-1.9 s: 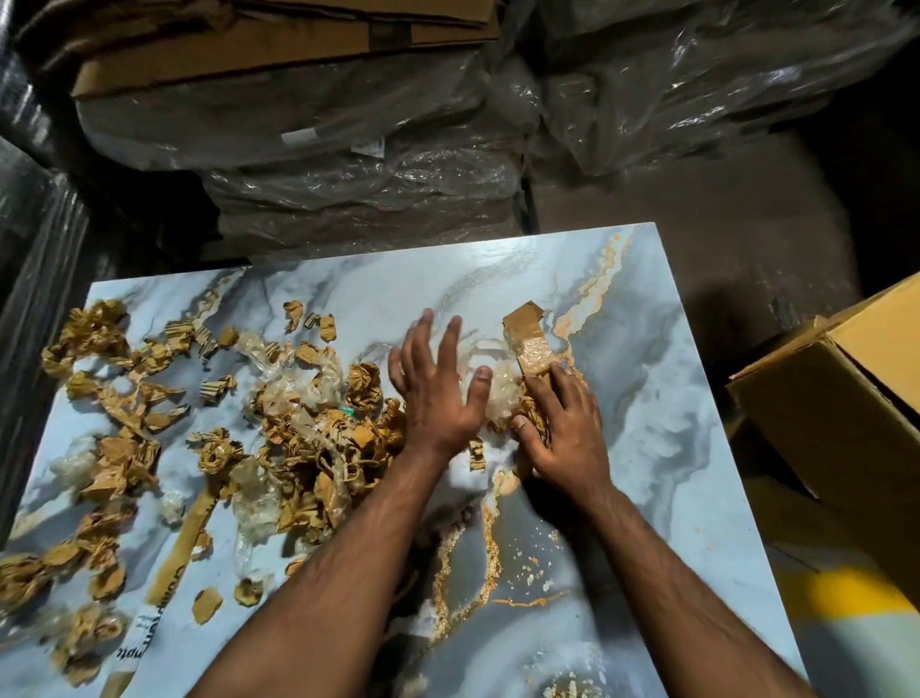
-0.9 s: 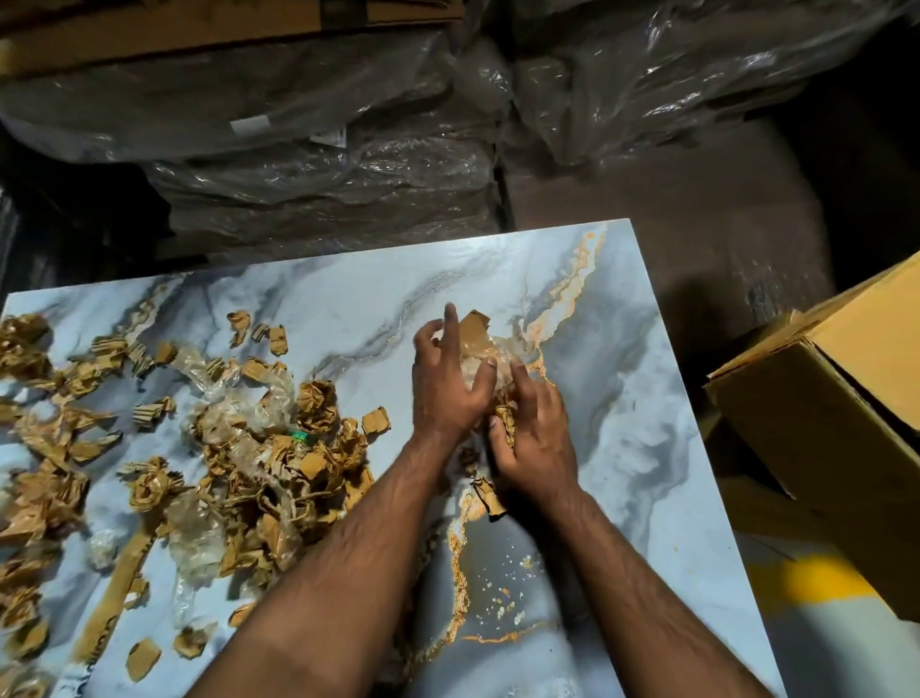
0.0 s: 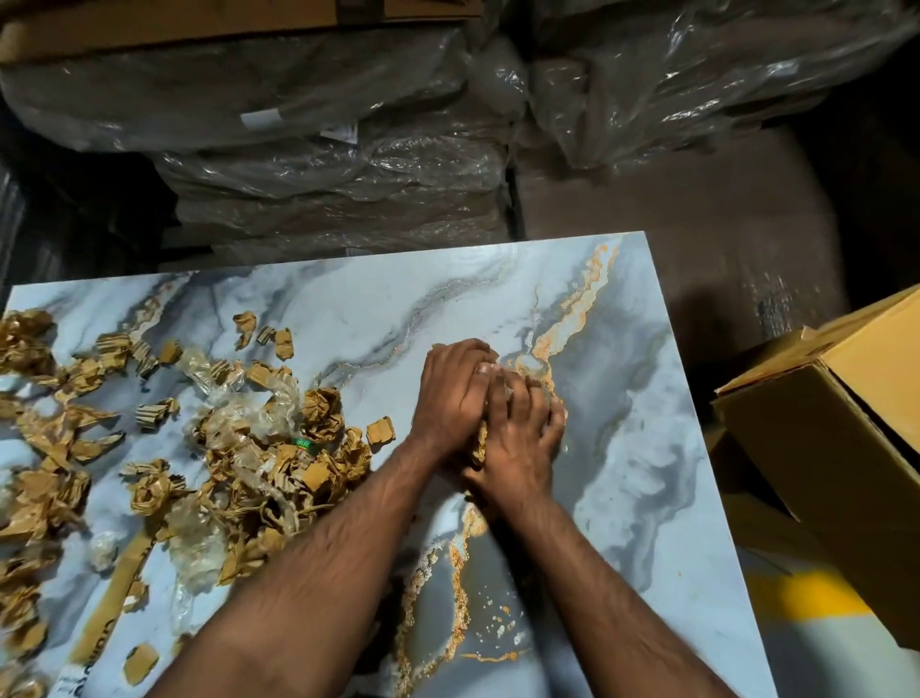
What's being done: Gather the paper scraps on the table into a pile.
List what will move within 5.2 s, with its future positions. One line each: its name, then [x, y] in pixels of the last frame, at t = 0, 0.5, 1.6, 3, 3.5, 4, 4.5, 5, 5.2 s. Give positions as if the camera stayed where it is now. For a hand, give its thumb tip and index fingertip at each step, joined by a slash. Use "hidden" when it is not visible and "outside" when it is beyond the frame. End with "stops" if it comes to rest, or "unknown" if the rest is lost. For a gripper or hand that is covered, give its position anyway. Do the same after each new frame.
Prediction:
pile of brown paper and plastic scraps: [273, 472] [273, 472] [273, 472] [313, 450] [306, 446] [302, 467] [293, 497] stops
handful of cardboard scraps and clear plastic: [489, 396] [477, 378] [276, 466] [279, 487] hidden hidden hidden hidden hidden
left hand: [481, 364]/[493, 364] [474, 353]/[479, 335] [258, 455]/[267, 407] [298, 539]/[269, 457] [303, 553]/[251, 477] [291, 580]/[234, 483] [222, 617]/[203, 535] outside/[95, 660] outside/[21, 676]
right hand: [443, 457]/[503, 374] [469, 377]/[479, 341] [258, 479]/[261, 438] [275, 488]/[280, 445] [266, 495]/[292, 438] [309, 526]/[301, 474] [300, 539]/[284, 497] outside outside

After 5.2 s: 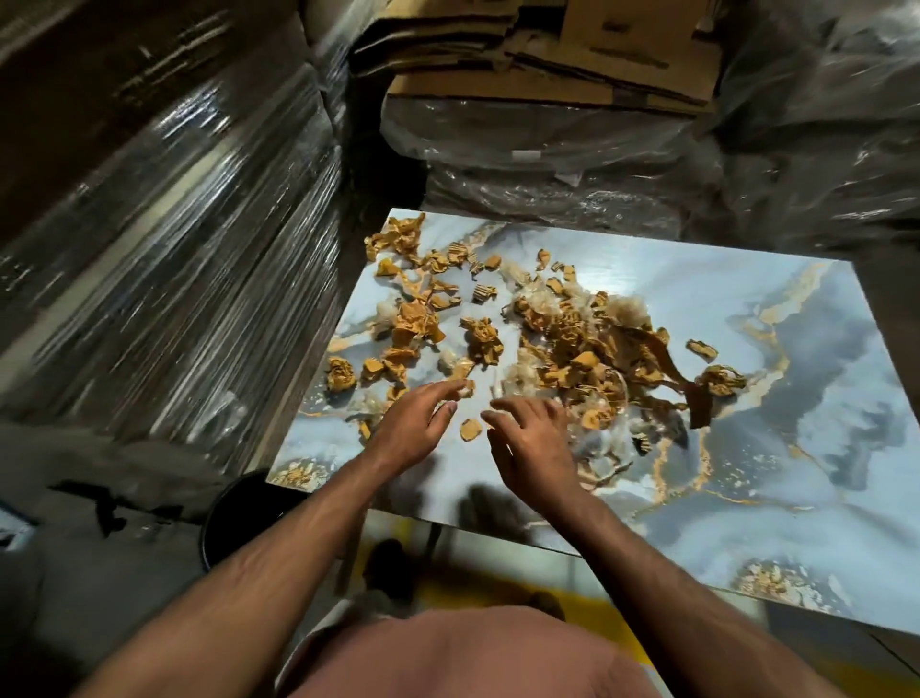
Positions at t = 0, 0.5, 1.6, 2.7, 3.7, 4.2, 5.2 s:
handful of crumpled brown paper scraps: [400, 355] [400, 355] [395, 363] [390, 377] [399, 384] [409, 375] [403, 377]
long cardboard strip with white label: [460, 374] [460, 374] [431, 369] [432, 365] [437, 343] [426, 340] [424, 335]
left hand: [453, 401]/[464, 379] [345, 358]/[347, 339] [399, 308]/[397, 274] [379, 371]/[388, 355] [420, 331]/[434, 317] [411, 331]/[425, 347] [394, 327]/[400, 324]
right hand: [497, 431]/[489, 413] [344, 467]/[411, 406] [358, 409]/[390, 377] [362, 398]/[390, 343] [369, 384]/[386, 373] [365, 383]/[411, 346] [376, 376]/[394, 350]

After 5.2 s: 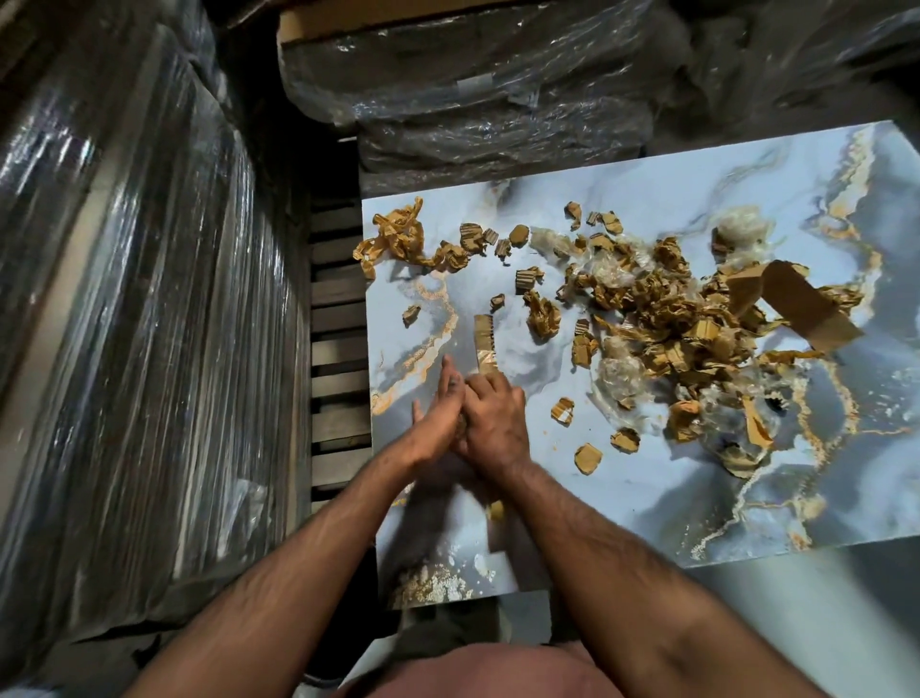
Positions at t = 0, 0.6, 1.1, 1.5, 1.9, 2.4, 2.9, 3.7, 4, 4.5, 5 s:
pile of brown paper and plastic scraps: [678, 328] [678, 328] [678, 328] [684, 322] [679, 323] [675, 338] [700, 326] [689, 334] stops
handful of crumpled brown paper scraps: [471, 414] [538, 331] [711, 279] [719, 272] [706, 309] hidden hidden hidden hidden hidden hidden
long cardboard strip with white label: [486, 360] [527, 416] [623, 346] hidden hidden hidden hidden hidden hidden hidden hidden
left hand: [461, 370]/[451, 354] [537, 453]/[464, 373] [616, 363]/[633, 355] [680, 274]/[662, 249] [713, 304]/[698, 261] [710, 328]/[708, 278] [760, 326]/[741, 260] [520, 377]/[524, 352] [408, 406]/[416, 388] [408, 374]/[421, 354] [391, 232]/[363, 198]
right hand: [445, 427]/[453, 388] [507, 326]/[512, 336] [671, 260]/[680, 271] [671, 286]/[708, 243] [701, 329]/[702, 262] [734, 338]/[719, 286] [777, 315]/[767, 269] [590, 400]/[574, 373] [507, 482]/[514, 416] [425, 401]/[451, 355] [412, 340]/[442, 290]

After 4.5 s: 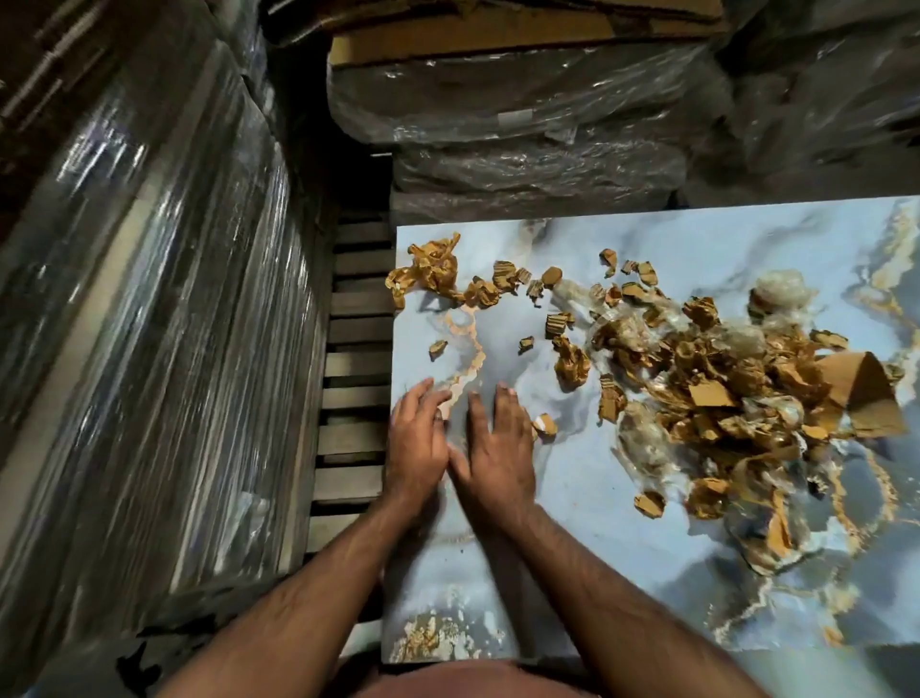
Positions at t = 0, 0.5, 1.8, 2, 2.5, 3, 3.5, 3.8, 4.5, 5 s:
bunch of crumpled corrugated cardboard bits: [430, 269] [433, 269] [513, 331] [519, 331] [518, 333] [530, 338] [522, 339] [518, 339] [501, 357] [529, 375]
left hand: [434, 416]/[448, 394] [431, 270]/[403, 229] [501, 256]/[511, 245] [556, 282]/[566, 256] [507, 297]/[529, 296] [528, 291]/[539, 289] [518, 302]/[535, 309] [517, 312]/[510, 284] [497, 314]/[477, 300] [492, 370]/[498, 353]
right hand: [448, 443]/[477, 397] [439, 378]/[473, 329] [483, 343]/[509, 316] [483, 338]/[507, 320] [484, 323]/[504, 318] [495, 328]/[510, 326] [492, 336]/[522, 322] [487, 345]/[528, 294] [482, 360]/[484, 343] [512, 381]/[523, 361]

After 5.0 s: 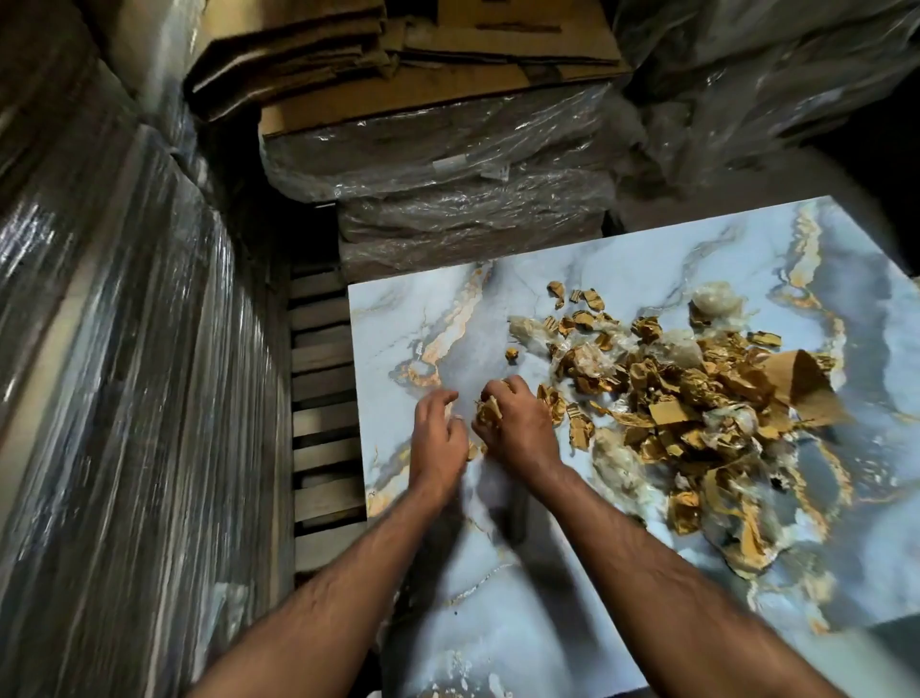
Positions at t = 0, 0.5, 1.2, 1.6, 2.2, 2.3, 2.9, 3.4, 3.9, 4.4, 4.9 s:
pile of brown paper and plastic scraps: [678, 406] [678, 406] [678, 406] [675, 405] [680, 400] [679, 404] [669, 408] [643, 410] [663, 402] [667, 404] [675, 409]
bunch of crumpled corrugated cardboard bits: [494, 413] [549, 471] [609, 428] [709, 366] [722, 374] hidden hidden hidden hidden hidden hidden
left hand: [457, 416]/[461, 397] [530, 435]/[526, 405] [545, 388]/[547, 399] [704, 329]/[697, 337] [735, 380]/[710, 356] [719, 385]/[700, 356] [703, 386]/[679, 339] [565, 341]/[502, 328] [505, 350]/[509, 335] [546, 393]/[514, 370] [555, 363]/[564, 365]
right hand: [478, 424]/[485, 402] [529, 477]/[539, 457] [587, 440]/[599, 407] [701, 380]/[708, 338] [724, 429]/[732, 331] [735, 426]/[742, 332] [723, 380]/[705, 340] [564, 295]/[561, 266] [508, 349]/[517, 321] [517, 368]/[517, 352] [556, 296]/[563, 309]

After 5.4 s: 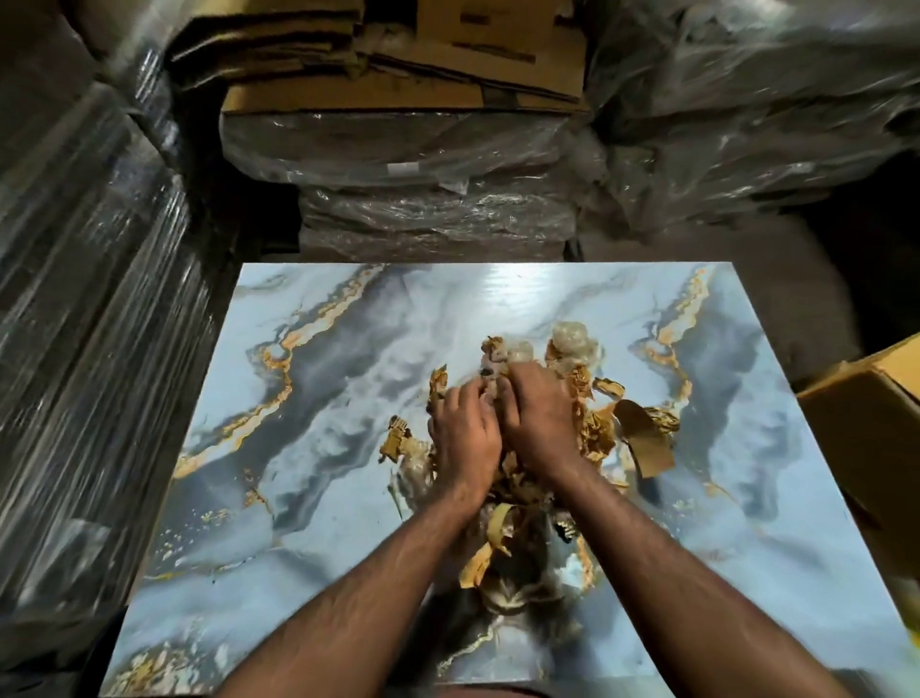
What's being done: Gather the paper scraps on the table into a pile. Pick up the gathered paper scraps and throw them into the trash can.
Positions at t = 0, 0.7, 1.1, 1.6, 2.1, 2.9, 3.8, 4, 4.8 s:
pile of brown paper and plastic scraps: [517, 453] [514, 450] [520, 447] [520, 451] [528, 468] [516, 459] [574, 441] [583, 406] [539, 381]
left hand: [480, 398]/[481, 383] [487, 407]/[465, 379] [506, 410]/[485, 377] [495, 417]/[479, 393] [428, 486]/[434, 491] [430, 570]/[438, 569] [522, 386]/[598, 431] [528, 347]/[601, 391] [522, 312]/[505, 324]
right hand: [505, 377]/[503, 384] [464, 419]/[491, 363] [486, 393]/[498, 364] [530, 381]/[521, 372] [544, 537]/[531, 505] [475, 576]/[471, 530] [591, 397]/[586, 369] [620, 341]/[595, 312] [610, 291]/[515, 325]

